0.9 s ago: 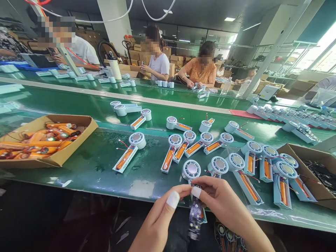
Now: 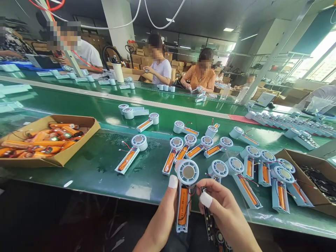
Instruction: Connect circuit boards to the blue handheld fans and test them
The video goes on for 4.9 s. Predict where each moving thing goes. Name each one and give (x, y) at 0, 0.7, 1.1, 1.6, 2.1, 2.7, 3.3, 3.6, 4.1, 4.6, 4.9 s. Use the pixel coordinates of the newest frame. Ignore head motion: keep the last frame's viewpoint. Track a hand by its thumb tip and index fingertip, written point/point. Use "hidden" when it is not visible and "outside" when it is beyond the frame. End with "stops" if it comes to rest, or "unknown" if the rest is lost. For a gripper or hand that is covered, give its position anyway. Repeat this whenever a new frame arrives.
blue handheld fan with orange battery: (185, 192) (185, 184) (187, 186) (191, 189) (187, 184) (188, 183) (186, 180) (184, 180) (187, 180) (190, 182) (192, 182)
black circuit board: (209, 220) (210, 198) (200, 214) (207, 212) (199, 200) (200, 205) (189, 201) (185, 201) (188, 198) (190, 200) (191, 200)
left hand: (180, 177)/(196, 188) (185, 185)/(184, 178) (187, 186)/(189, 187) (189, 185)/(195, 179) (187, 183)/(186, 178) (189, 183)/(187, 176) (184, 183)/(183, 172) (183, 180)/(183, 176) (186, 178)/(185, 176) (188, 179)/(189, 178) (189, 180)/(189, 177)
right hand: (199, 196)/(194, 189) (203, 194)/(200, 186) (193, 220)/(201, 234) (203, 188)/(202, 216) (198, 196)/(195, 197) (198, 207)/(196, 184) (191, 216)/(194, 180) (181, 223)/(190, 182) (193, 215)/(191, 185) (192, 217)/(194, 186) (195, 215)/(195, 186)

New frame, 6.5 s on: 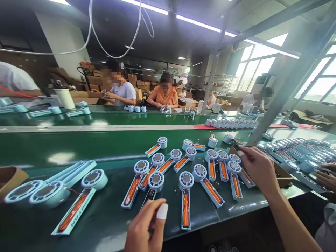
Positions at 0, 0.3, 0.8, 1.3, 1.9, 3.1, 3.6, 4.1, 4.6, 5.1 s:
black circuit board: (149, 200) (145, 209) stops
blue handheld fan with orange battery: (186, 197) (186, 197) (186, 197) (186, 197) (186, 197) (186, 197) (186, 197) (186, 197) (178, 209) (177, 210)
black circuit board: (237, 146) (163, 206) (164, 210) (164, 211) (162, 212) (169, 212) (173, 214) (167, 210) (165, 212) (164, 214)
left hand: (163, 211)/(167, 204) (168, 203)/(172, 200) (170, 204)/(172, 212) (176, 205)/(174, 220) (174, 205)/(173, 218) (166, 220)/(171, 230) (168, 223)/(170, 236) (165, 215)/(172, 222) (161, 219)/(170, 199) (160, 227)/(179, 214)
right hand: (239, 154)/(236, 151) (174, 234)/(162, 224) (185, 199)/(175, 199) (182, 212)/(173, 202) (179, 212)/(172, 213) (178, 208)/(173, 213) (182, 211)/(172, 214) (189, 205)/(183, 201) (192, 218)/(181, 217) (183, 205)/(180, 209)

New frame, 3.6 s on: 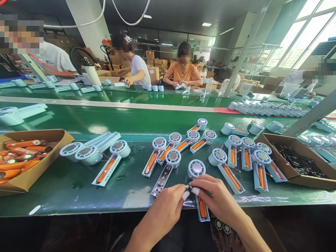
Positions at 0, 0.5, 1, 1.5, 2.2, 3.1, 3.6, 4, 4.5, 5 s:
black circuit board: (187, 189) (181, 184) (180, 185) (178, 187) (180, 186) (181, 190) (181, 188) (177, 189) stops
left hand: (182, 195)/(184, 206) (179, 188)/(186, 195) (175, 191)/(185, 175) (175, 197)/(193, 190) (179, 188)/(184, 181) (184, 188)/(190, 184) (184, 188)/(189, 184) (174, 194)/(185, 177) (171, 198)/(192, 185) (174, 194)/(182, 178)
right hand: (196, 189)/(187, 189) (205, 185)/(198, 180) (206, 197)/(195, 194) (198, 184)/(195, 187) (191, 181)/(187, 185) (193, 184)/(185, 186) (191, 183)/(185, 187) (217, 200)/(198, 203) (197, 184)/(195, 188) (192, 186)/(191, 188)

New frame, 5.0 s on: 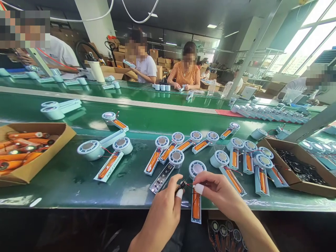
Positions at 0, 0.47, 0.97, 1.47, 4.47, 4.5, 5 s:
black circuit board: (180, 188) (184, 192) (181, 192) (181, 191) (188, 190) (188, 190) (216, 202)
left hand: (176, 194)/(185, 178) (184, 193)/(190, 188) (184, 193)/(191, 188) (185, 194)/(191, 188) (191, 194)/(190, 185) (191, 194)/(190, 186) (198, 189)/(198, 188)
right hand: (195, 186)/(193, 189) (196, 187)/(191, 191) (195, 187)/(188, 189) (193, 185)/(188, 186) (213, 220)/(209, 216) (213, 220)/(209, 216) (204, 185)/(199, 180)

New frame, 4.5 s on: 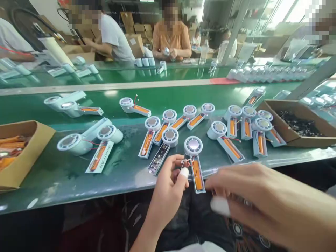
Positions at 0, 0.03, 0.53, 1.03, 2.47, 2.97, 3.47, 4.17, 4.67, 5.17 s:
blue handheld fan with orange battery: (196, 162) (196, 162) (197, 161) (192, 166) (188, 166) (190, 161) (189, 156) (194, 155) (200, 144) (200, 146)
black circuit board: (184, 165) (185, 165) (214, 171) (216, 183) (199, 180) (202, 173) (200, 171) (198, 169) (204, 151) (204, 154)
left hand: (187, 168)/(187, 160) (188, 168)/(187, 160) (194, 162)/(195, 161) (186, 154)/(198, 161) (182, 156)/(193, 165) (186, 164)/(182, 154) (181, 160)/(182, 150) (192, 155)/(195, 152) (157, 168)/(157, 155) (164, 166)/(165, 155)
right hand: (211, 189)/(207, 185) (211, 189)/(207, 185) (200, 157)/(195, 154) (204, 178)/(197, 168) (189, 180)/(202, 196) (199, 164)/(199, 181) unknown

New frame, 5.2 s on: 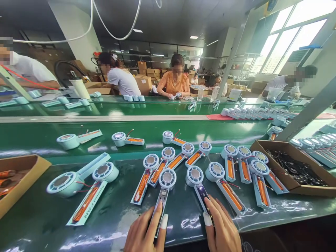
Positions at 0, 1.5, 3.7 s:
blue handheld fan with orange battery: (163, 196) (162, 197) (207, 128)
black circuit board: (160, 208) (160, 209) (209, 132)
blue handheld fan with orange battery: (200, 190) (199, 189) (216, 127)
black circuit board: (204, 201) (206, 206) (218, 131)
right hand: (211, 218)/(204, 199) (204, 209)/(201, 194) (205, 133)/(207, 129)

